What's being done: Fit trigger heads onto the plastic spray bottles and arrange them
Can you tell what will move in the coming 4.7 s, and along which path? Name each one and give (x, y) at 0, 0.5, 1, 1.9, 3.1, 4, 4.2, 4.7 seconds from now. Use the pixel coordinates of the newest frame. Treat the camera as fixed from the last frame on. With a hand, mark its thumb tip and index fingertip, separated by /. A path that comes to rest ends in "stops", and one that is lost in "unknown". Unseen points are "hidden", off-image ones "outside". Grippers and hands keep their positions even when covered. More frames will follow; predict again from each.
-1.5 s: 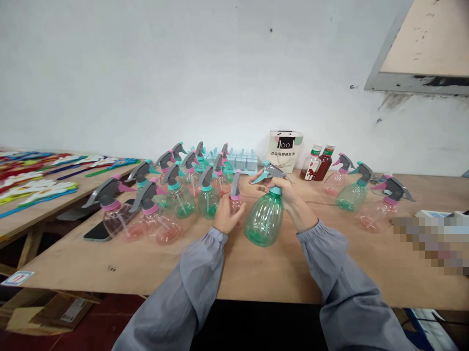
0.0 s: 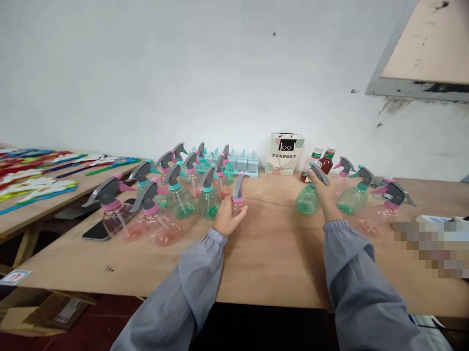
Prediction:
green spray bottle with teal collar: (309, 194) (315, 192) (315, 190) (316, 185) stops
pink spray bottle with pink collar: (237, 205) (238, 203) (236, 203) (261, 217) (260, 219) stops
green spray bottle with teal collar: (209, 199) (209, 199) (209, 199) (209, 199) (221, 210) (222, 213) stops
left hand: (245, 206)/(239, 200) (245, 207)/(239, 201) (244, 207)/(238, 201) (262, 227)/(253, 203) (226, 199)/(218, 183) (230, 201)/(222, 182) stops
right hand: (308, 171)/(309, 173) (304, 197)/(325, 190) unknown

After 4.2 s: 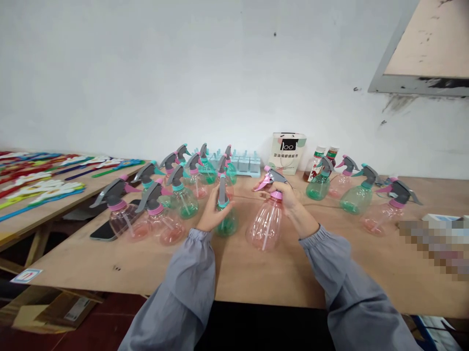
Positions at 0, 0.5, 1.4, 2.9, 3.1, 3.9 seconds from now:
pink spray bottle with pink collar: (267, 218) (267, 220) hidden (346, 202) (342, 200) (336, 196)

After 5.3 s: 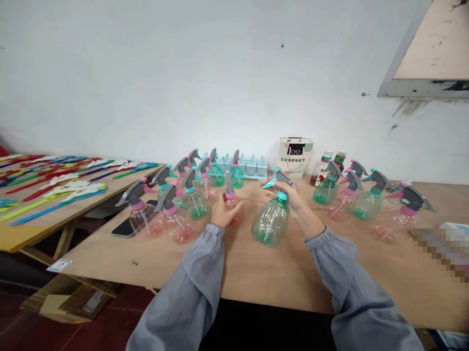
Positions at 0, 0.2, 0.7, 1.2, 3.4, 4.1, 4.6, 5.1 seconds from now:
green spray bottle with teal collar: (272, 216) (269, 219) (269, 224) (270, 225) (365, 223) stops
pink spray bottle with pink collar: (232, 204) (232, 204) (232, 205) (232, 205) (235, 205) (273, 222) (277, 218) (270, 211)
green spray bottle with pink collar: (237, 174) (237, 174) (237, 174) (237, 174) (237, 174) (237, 174) (237, 171) (234, 194)
left hand: (240, 202)/(230, 194) (240, 205)/(230, 195) (240, 205)/(231, 194) (241, 205)/(231, 195) (243, 206)/(235, 197) (243, 196)/(245, 193) (240, 166)/(229, 158) (233, 182)/(233, 182)
right hand: (271, 184)/(268, 182) (271, 192)/(267, 183) (271, 197)/(267, 189) (272, 195)/(269, 189) (393, 209)/(431, 211) (271, 204)/(265, 185) (265, 207)/(260, 189) (266, 191)/(259, 183)

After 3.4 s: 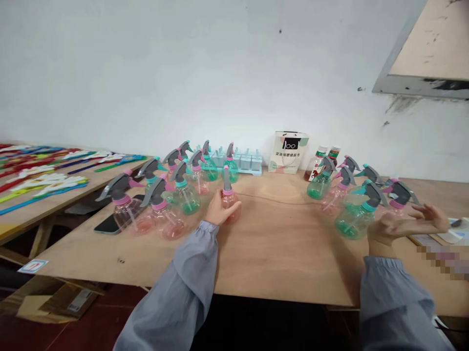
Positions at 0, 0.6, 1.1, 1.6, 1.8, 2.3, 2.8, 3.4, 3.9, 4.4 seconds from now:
pink spray bottle with pink collar: (229, 200) (269, 217) (271, 215) (265, 207) (259, 210) (252, 209) (252, 215) (248, 216) (247, 216) (264, 198)
green spray bottle with pink collar: (232, 165) (232, 165) (231, 165) (227, 188) (218, 201) (216, 207) stops
left hand: (238, 201)/(229, 192) (237, 190)/(239, 188) (235, 160)/(223, 152) (227, 176)/(227, 176) (222, 188)/(221, 186) (219, 199)/(219, 196) stops
right hand: (383, 203)/(418, 204) (266, 199)/(260, 180) (260, 202)/(255, 184) (261, 185)/(253, 177) (258, 183)/(247, 170) (254, 183)/(248, 173) (256, 186)/(247, 175) (254, 188)/(248, 179) (253, 187)/(249, 180) (262, 175)/(260, 173)

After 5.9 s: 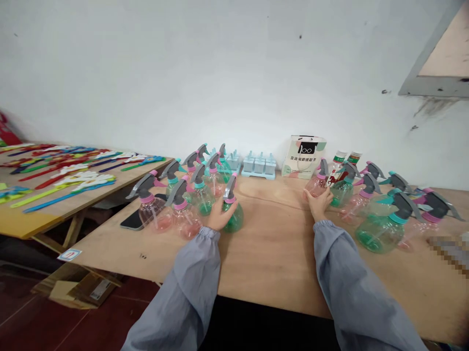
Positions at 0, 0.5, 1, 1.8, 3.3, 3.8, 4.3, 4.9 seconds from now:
green spray bottle with pink collar: (232, 211) (232, 211) (258, 210) (267, 217) (269, 221) stops
pink spray bottle with pink collar: (185, 216) (185, 216) (185, 216) (194, 217) (229, 207) hidden hidden (230, 206)
left hand: (236, 202)/(234, 198) (236, 202)/(234, 198) (265, 225)/(255, 194) (199, 218)/(182, 205) (238, 205)/(231, 194) unknown
right hand: (304, 189)/(327, 186) (308, 190)/(331, 187) (251, 206)/(261, 179) (254, 203)/(251, 185) (264, 184)/(261, 187) (274, 194)/(270, 186) (273, 193)/(269, 184) (274, 194)/(270, 188)

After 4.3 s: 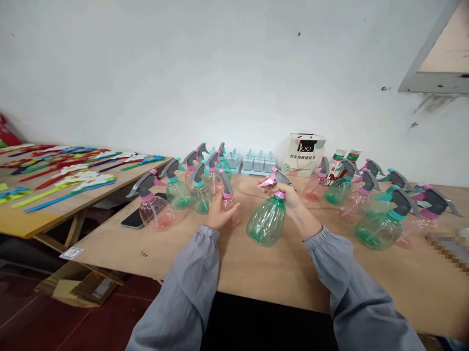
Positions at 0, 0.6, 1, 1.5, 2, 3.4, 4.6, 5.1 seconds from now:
green spray bottle with pink collar: (268, 215) (269, 218) (270, 215) (324, 205) (327, 199) stops
pink spray bottle with pink collar: hidden (230, 204) (230, 203) (231, 204) (231, 205) (271, 219) (260, 216) (262, 215)
green spray bottle with teal collar: (201, 194) (201, 194) (201, 194) (201, 194) (201, 194) (200, 193) (231, 203) (231, 203)
right hand: (272, 190)/(268, 182) (273, 192)/(269, 186) (274, 189)/(271, 185) (328, 178)/(328, 180) (329, 184)/(341, 182) (262, 198)/(256, 184) (262, 190)/(255, 180) (266, 190)/(260, 181)

